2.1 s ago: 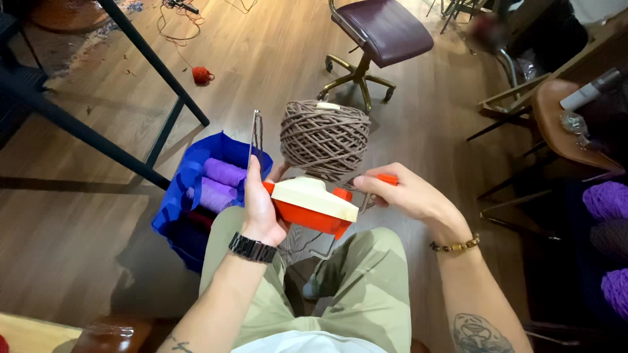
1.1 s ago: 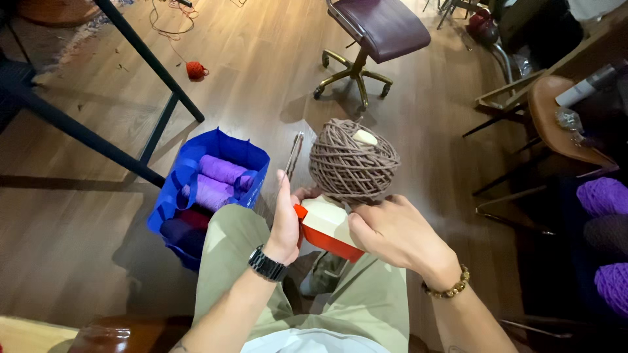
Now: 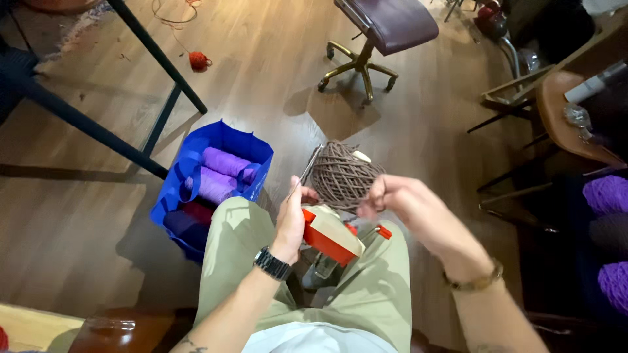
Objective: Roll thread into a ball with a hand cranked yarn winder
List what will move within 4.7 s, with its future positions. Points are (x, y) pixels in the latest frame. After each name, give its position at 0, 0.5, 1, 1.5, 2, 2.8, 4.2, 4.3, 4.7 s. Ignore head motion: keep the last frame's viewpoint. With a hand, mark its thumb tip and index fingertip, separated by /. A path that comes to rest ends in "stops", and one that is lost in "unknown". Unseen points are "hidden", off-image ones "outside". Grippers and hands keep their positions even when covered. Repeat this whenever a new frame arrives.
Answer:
orange and cream yarn winder: (331, 233) (331, 257) (303, 226) (312, 213) (311, 205) (308, 210) (324, 240) (322, 236) (317, 232)
brown yarn ball: (346, 176) (368, 207) (325, 170) (336, 153) (331, 147) (331, 150) (354, 193) (352, 190) (339, 182)
left hand: (296, 181)/(320, 202) (310, 197)/(322, 219) (262, 170)/(297, 194) (270, 158)/(309, 179) (266, 164)/(304, 183) (266, 166)/(303, 184) (301, 176)/(324, 178) (300, 175)/(322, 175) (289, 172)/(312, 167)
right hand: (382, 203)/(375, 209) (375, 132)/(359, 131) (437, 185)/(449, 170) (334, 194)/(329, 191) (350, 193)/(351, 191) (379, 188)/(371, 182) (328, 158)/(338, 161) (333, 164)/(345, 169) (351, 179)/(361, 195)

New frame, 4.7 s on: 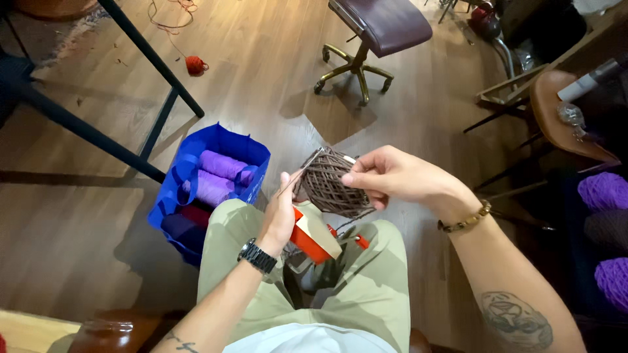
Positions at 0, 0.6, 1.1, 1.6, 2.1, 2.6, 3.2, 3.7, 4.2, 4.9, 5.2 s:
orange and cream yarn winder: (314, 232) (317, 245) (306, 234) (278, 206) (280, 210) (299, 211) (312, 248) (299, 249) (280, 226) (284, 219) (281, 228)
brown yarn ball: (336, 182) (357, 197) (334, 176) (303, 142) (308, 145) (331, 145) (357, 200) (346, 198) (323, 171) (321, 157) (324, 168)
left hand: (286, 174)/(309, 168) (294, 184)/(302, 176) (262, 172)/(287, 166) (224, 150)/(262, 152) (230, 151)/(259, 151) (251, 148)/(273, 152) (294, 177)/(300, 185) (277, 180)/(304, 213) (250, 159)/(287, 186) (252, 170)/(283, 192) (253, 168)/(285, 193)
right hand: (346, 179)/(356, 195) (364, 137)/(363, 143) (375, 181)/(381, 191) (425, 190)/(421, 191) (430, 184)/(426, 190) (339, 216)/(334, 216) (348, 134)/(349, 138) (389, 177)/(394, 180) (372, 182)/(345, 157) (353, 191)/(362, 137) (346, 197)/(363, 134)

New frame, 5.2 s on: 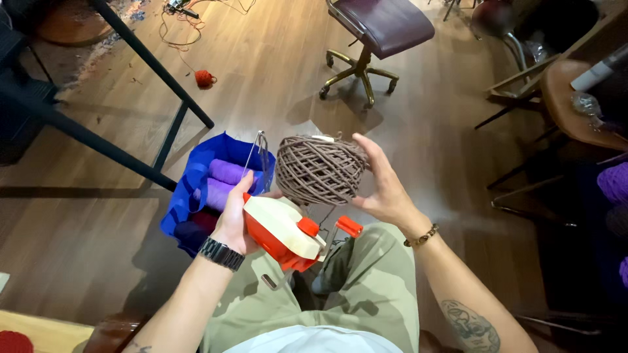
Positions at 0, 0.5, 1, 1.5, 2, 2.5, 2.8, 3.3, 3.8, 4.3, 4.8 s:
orange and cream yarn winder: (281, 230) (281, 243) (275, 256) (270, 249) (277, 238) (284, 271) (268, 269) (265, 269) (253, 274) (252, 273) (242, 272)
brown yarn ball: (320, 170) (329, 182) (338, 207) (321, 199) (319, 187) (352, 245) (337, 251) (336, 254) (327, 258) (325, 259) (317, 256)
left hand: (251, 173)/(284, 196) (256, 178)/(292, 193) (264, 170)/(298, 192) (251, 167)/(283, 180) (252, 162)/(282, 175) (297, 188)/(323, 212) (291, 187)/(312, 215) (292, 188)/(312, 216) (282, 187)/(302, 217) (284, 186)/(304, 221) (277, 185)/(296, 218)
right hand: (343, 197)/(355, 135) (346, 201)/(361, 162) (391, 191)/(368, 145) (396, 208)/(384, 208) (366, 230)/(359, 220) (341, 176)/(328, 163) (347, 174)/(340, 179) (342, 168)/(321, 164) (420, 171)/(416, 174) (369, 173)/(355, 159) (454, 189)/(451, 188)

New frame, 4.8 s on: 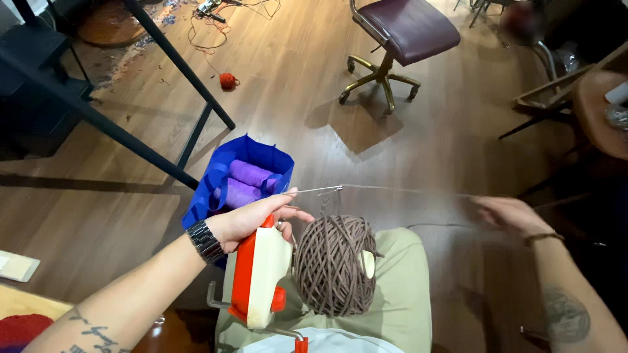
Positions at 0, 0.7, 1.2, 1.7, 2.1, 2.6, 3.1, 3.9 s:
orange and cream yarn winder: (260, 276) (263, 277) (257, 273) (255, 275) (263, 276) (263, 271) (276, 272) (283, 270)
brown yarn ball: (335, 265) (338, 265) (332, 264) (329, 263) (337, 267) (335, 261) (346, 263) (350, 262)
left hand: (298, 191)/(315, 225) (298, 193)/(313, 223) (289, 190)/(307, 219) (288, 191)/(305, 220) (295, 195)/(311, 224) (293, 191)/(310, 218) (307, 195)/(321, 222) (312, 195)/(327, 223)
right hand: (476, 202)/(472, 201) (385, 187)/(381, 204) (506, 190)/(507, 178) (423, 176)/(425, 193) (445, 172)/(445, 166) (422, 176)/(417, 180) (363, 203)/(345, 177) (378, 196)/(367, 170)

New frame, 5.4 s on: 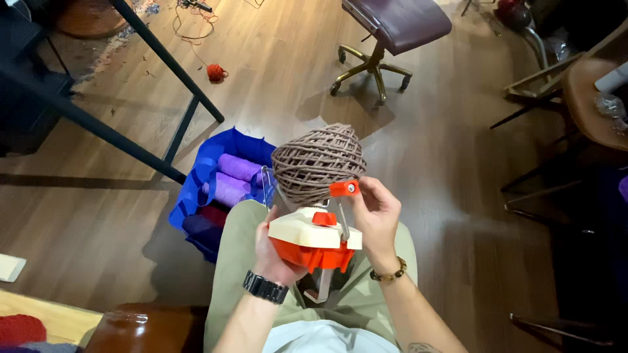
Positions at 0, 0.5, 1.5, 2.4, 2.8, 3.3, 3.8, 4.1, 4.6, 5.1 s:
orange and cream yarn winder: (314, 238) (313, 245) (356, 266) (357, 279) (341, 259) (336, 257) (331, 248) (331, 249) (333, 256) (330, 249)
brown yarn ball: (318, 164) (318, 173) (373, 193) (382, 197) (356, 194) (352, 194) (340, 180) (338, 178) (340, 189) (337, 181)
left hand: (279, 202)/(312, 206) (283, 212)/(311, 212) (316, 221)/(339, 229) (319, 212)/(306, 207) (295, 218)/(330, 227) (286, 215)/(327, 219) (277, 212)/(307, 232) (274, 210)/(304, 230) (277, 213)/(306, 238) (274, 210)/(304, 232)
right hand: (350, 186)/(351, 182) (377, 170)/(373, 170) (343, 232)/(318, 178) (364, 210)/(349, 199) (384, 215)/(372, 208) (395, 240)/(387, 232) (375, 298)/(366, 289) (382, 277)/(384, 268) (402, 231)/(394, 229) (379, 297)/(375, 296)

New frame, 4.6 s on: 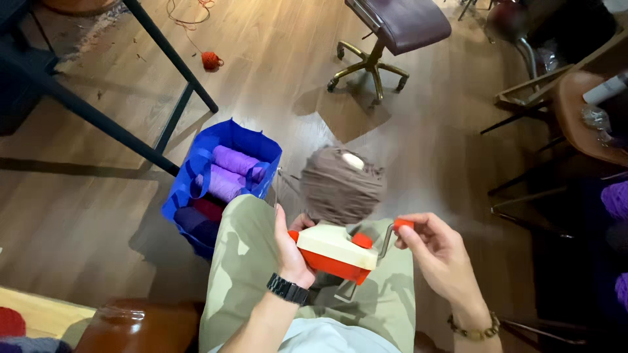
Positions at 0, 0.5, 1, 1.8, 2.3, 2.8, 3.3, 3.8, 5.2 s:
orange and cream yarn winder: (334, 252) (331, 244) (334, 249) (339, 255) (338, 256) (337, 259) (338, 260) (332, 255) (337, 272)
brown yarn ball: (342, 184) (340, 176) (343, 178) (345, 190) (350, 187) (347, 198) (350, 195) (341, 188) (346, 217)
left hand: (277, 206)/(306, 233) (274, 204)/(304, 227) (275, 205)/(304, 230) (282, 209)/(309, 236) (283, 214)/(313, 237) (285, 218)/(310, 243) (286, 215)/(312, 242) (277, 213)/(303, 239) (289, 224)/(312, 250)
right hand: (405, 229)/(396, 227) (380, 293)/(376, 293) (385, 276)/(383, 283) (397, 256)/(390, 257) (406, 240)/(402, 234) (399, 247)/(395, 238) (396, 285)/(390, 274) (376, 313)/(375, 310) (388, 267)/(384, 254)

